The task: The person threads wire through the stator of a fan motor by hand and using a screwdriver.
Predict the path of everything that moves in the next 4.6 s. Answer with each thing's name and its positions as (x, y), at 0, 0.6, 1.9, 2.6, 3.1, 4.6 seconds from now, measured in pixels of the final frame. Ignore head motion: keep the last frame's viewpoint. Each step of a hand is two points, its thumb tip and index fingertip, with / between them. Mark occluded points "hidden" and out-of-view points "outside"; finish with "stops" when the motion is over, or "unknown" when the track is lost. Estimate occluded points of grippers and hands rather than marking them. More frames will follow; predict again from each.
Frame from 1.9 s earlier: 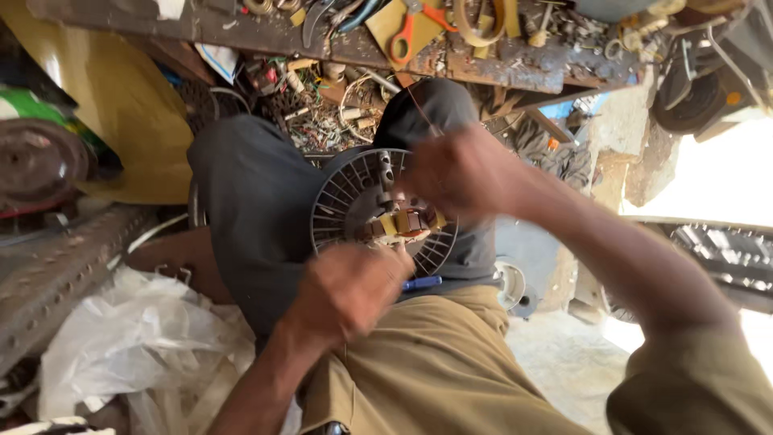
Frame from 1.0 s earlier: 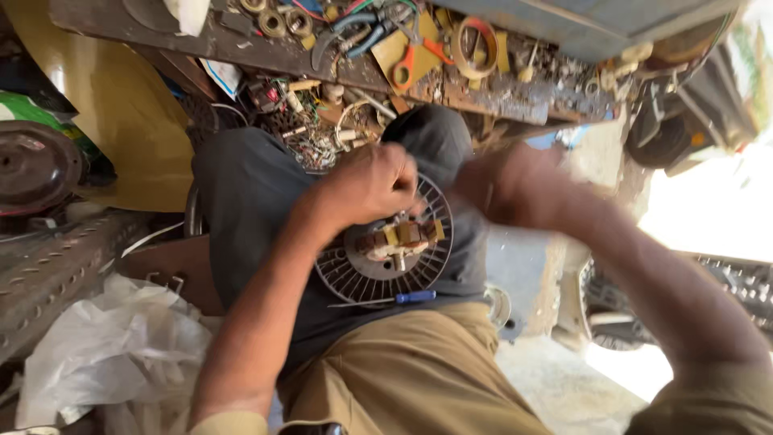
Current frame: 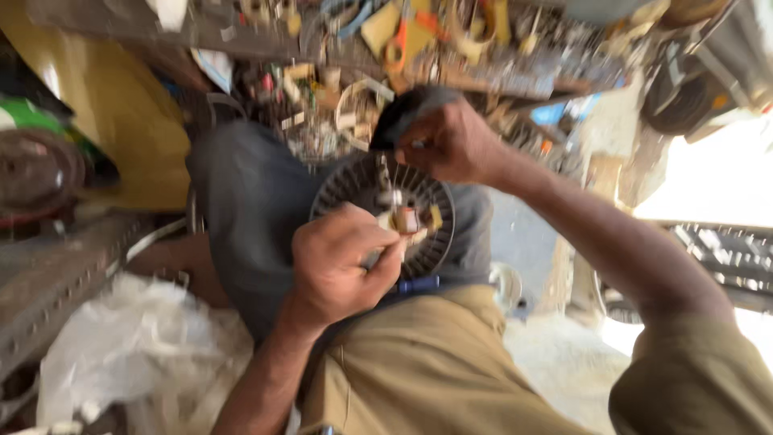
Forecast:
thin copper wire: (396, 179) (401, 181) (400, 178) (415, 168) (398, 182) (402, 208)
left hand: (405, 248)/(397, 248) (401, 250)/(397, 246) (396, 213)/(387, 209) (408, 200)/(394, 193) (395, 235)/(391, 231) (400, 192)/(391, 180)
right hand: (412, 158)/(401, 161) (406, 166)/(403, 173) (403, 152)/(404, 154) (427, 151)/(433, 153) (402, 157)/(399, 162) (432, 258)/(421, 253)

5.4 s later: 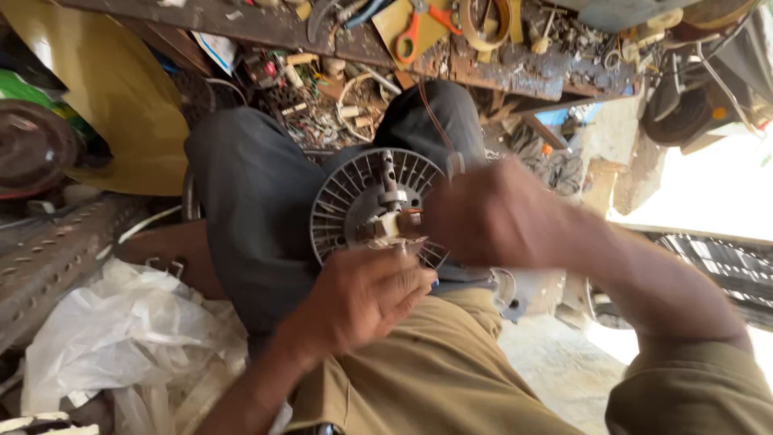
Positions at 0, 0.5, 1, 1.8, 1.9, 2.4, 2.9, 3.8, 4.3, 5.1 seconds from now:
fan motor stator with shaft: (394, 226) (394, 226) (394, 226) (394, 226) (394, 226) (394, 226) (394, 226) (394, 226) (407, 218) (404, 180)
blue-handled screwdriver: (434, 283) (434, 283) (434, 283) (434, 283) (434, 283) (434, 283) (434, 283) (434, 283) (427, 300) (386, 288)
thin copper wire: (437, 127) (400, 153) (415, 209) (424, 135) (423, 116) (419, 125) (404, 136) (422, 183) (417, 163) (409, 130)
left hand: (399, 251)/(395, 241) (412, 218)/(409, 210) (416, 208)/(402, 196) (404, 256)/(402, 245) (403, 260)/(398, 255) (409, 250)/(407, 237) (403, 208)/(397, 199) (373, 303)/(375, 284) (367, 301)/(369, 294) (394, 244)/(392, 240)
right hand: (430, 235)/(440, 236) (432, 284)/(444, 277) (450, 231)/(462, 230) (427, 255)/(437, 251) (408, 184)/(413, 188) (442, 263)/(428, 256) (441, 284)/(439, 281) (447, 144)/(434, 150) (401, 257)/(400, 209) (397, 213)/(413, 164)

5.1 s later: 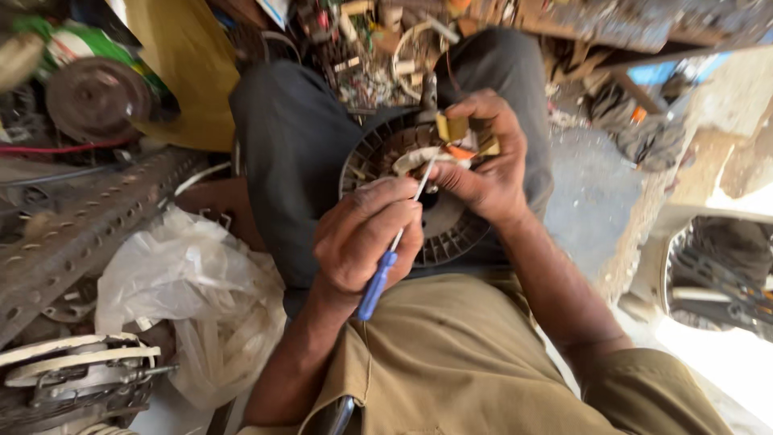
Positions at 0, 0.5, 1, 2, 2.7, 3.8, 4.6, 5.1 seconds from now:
fan motor stator with shaft: (441, 140) (436, 141) (435, 152) (436, 158) (438, 190) stops
blue-handled screwdriver: (391, 251) (410, 234) (394, 254) (421, 290) (447, 253) stops
thin copper wire: (449, 70) (449, 70) (449, 70) (449, 70) (452, 157) (490, 82) (455, 142) (436, 141)
left hand: (415, 208)/(411, 202) (431, 190)/(426, 177) (422, 216)/(419, 211) (448, 226)/(449, 225) (439, 232)/(432, 198) (464, 236)/(462, 226) (448, 178)/(429, 173) (445, 213)/(436, 210)
right hand: (427, 175)/(452, 121) (415, 173)/(436, 127) (413, 176)/(437, 135) (448, 197)/(473, 152) (473, 194)/(456, 168) (473, 174)/(467, 165) (463, 114)/(458, 111) (450, 139)/(437, 126)

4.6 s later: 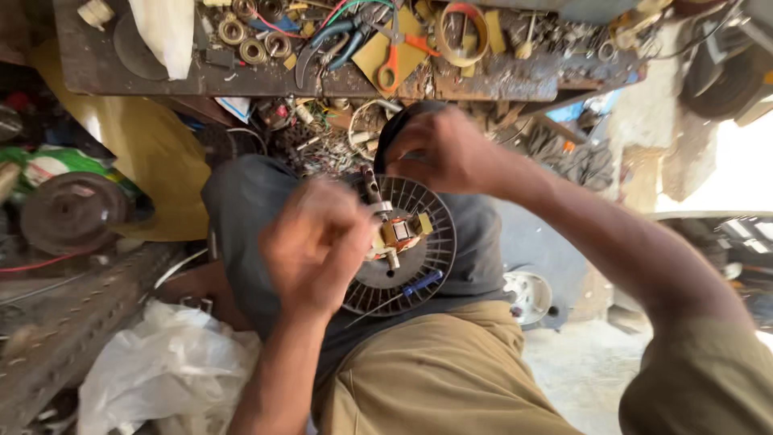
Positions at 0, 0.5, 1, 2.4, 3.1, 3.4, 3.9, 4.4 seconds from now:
thin copper wire: (393, 187) (373, 190) (399, 137) (389, 181) (399, 150) (405, 134) (400, 175) (396, 211)
left hand: (387, 218)/(370, 217) (387, 248)/(380, 247) (389, 252)/(386, 245) (374, 218)/(364, 216) (394, 191)/(381, 185) (396, 270)/(394, 257) (390, 236)/(391, 224) (381, 190)/(373, 187)
right hand: (393, 164)/(390, 162) (389, 186)/(376, 177) (411, 237)/(404, 238) (399, 156)/(395, 148) (416, 193)/(419, 189) (402, 210)/(395, 213) (423, 267)/(417, 263) (429, 262)/(432, 258)

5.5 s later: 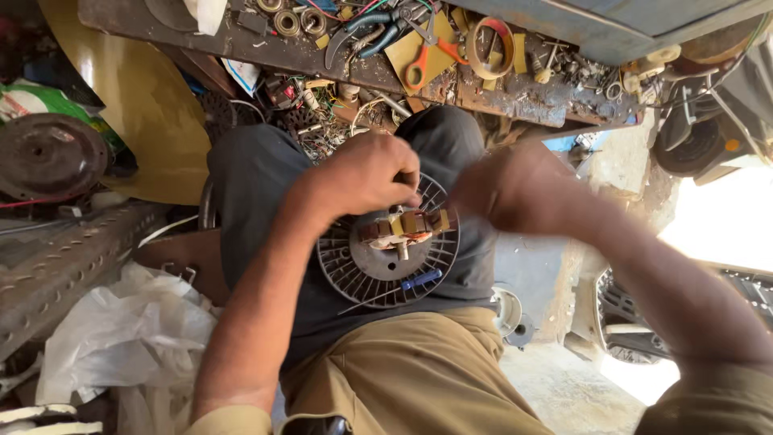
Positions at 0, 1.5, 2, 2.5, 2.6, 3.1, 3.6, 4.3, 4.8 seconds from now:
thin copper wire: (425, 203) (442, 154) (437, 174) (420, 185) (429, 180) (449, 152) (426, 184) (454, 117) (427, 180)
left hand: (426, 190)/(415, 182) (423, 264)/(421, 252) (371, 252)/(366, 242) (418, 189)/(407, 184) (426, 184)/(408, 179) (439, 288)/(444, 275) (421, 233)/(416, 230) (437, 247)/(431, 238) (423, 208)/(416, 206)
right hand: (461, 201)/(458, 203) (462, 111)/(465, 108) (454, 136)/(456, 87) (428, 189)/(422, 190) (447, 162)/(444, 164) (458, 270)/(444, 254) (437, 164)/(434, 159) (442, 193)/(436, 196) (450, 168)/(450, 160)

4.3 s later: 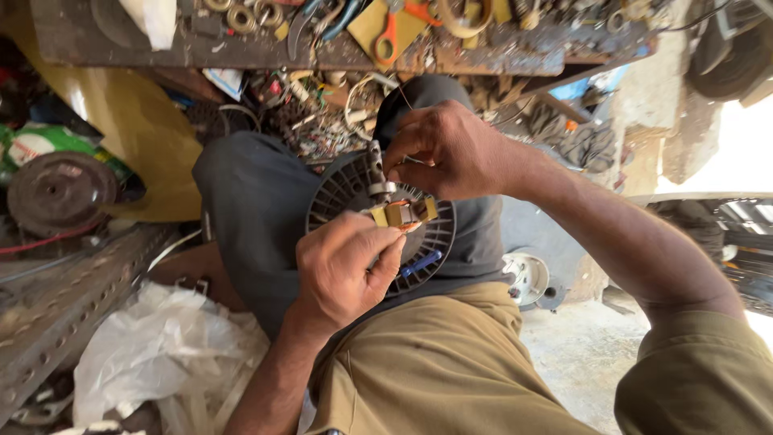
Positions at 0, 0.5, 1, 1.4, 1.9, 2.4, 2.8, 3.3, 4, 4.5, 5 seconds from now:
fan motor stator with shaft: (394, 215) (394, 215) (394, 215) (394, 215) (394, 215) (394, 215) (394, 215) (394, 215) (409, 216) (416, 210) (412, 220)
thin copper wire: (405, 99) (397, 168) (386, 187) (401, 201) (413, 193) (409, 142) (407, 97) (400, 128) (392, 165) (356, 141) (389, 160)
left hand: (401, 237)/(392, 230) (380, 200)/(373, 199) (389, 250)/(385, 241) (388, 204)/(381, 195) (414, 178)/(398, 168) (414, 188)/(395, 184) (397, 245)/(395, 235) (407, 227)/(405, 217) (406, 238)/(375, 196) (417, 231)/(416, 224) (400, 191)/(384, 188)
right hand: (399, 182)/(394, 185) (411, 153)/(410, 145) (395, 186)/(402, 178) (447, 258)/(441, 249) (439, 201)/(449, 191) (426, 158)/(427, 155) (414, 182)/(402, 181) (443, 268)/(431, 259) (393, 146)/(399, 140) (379, 142)/(385, 137) (408, 143)/(414, 135)

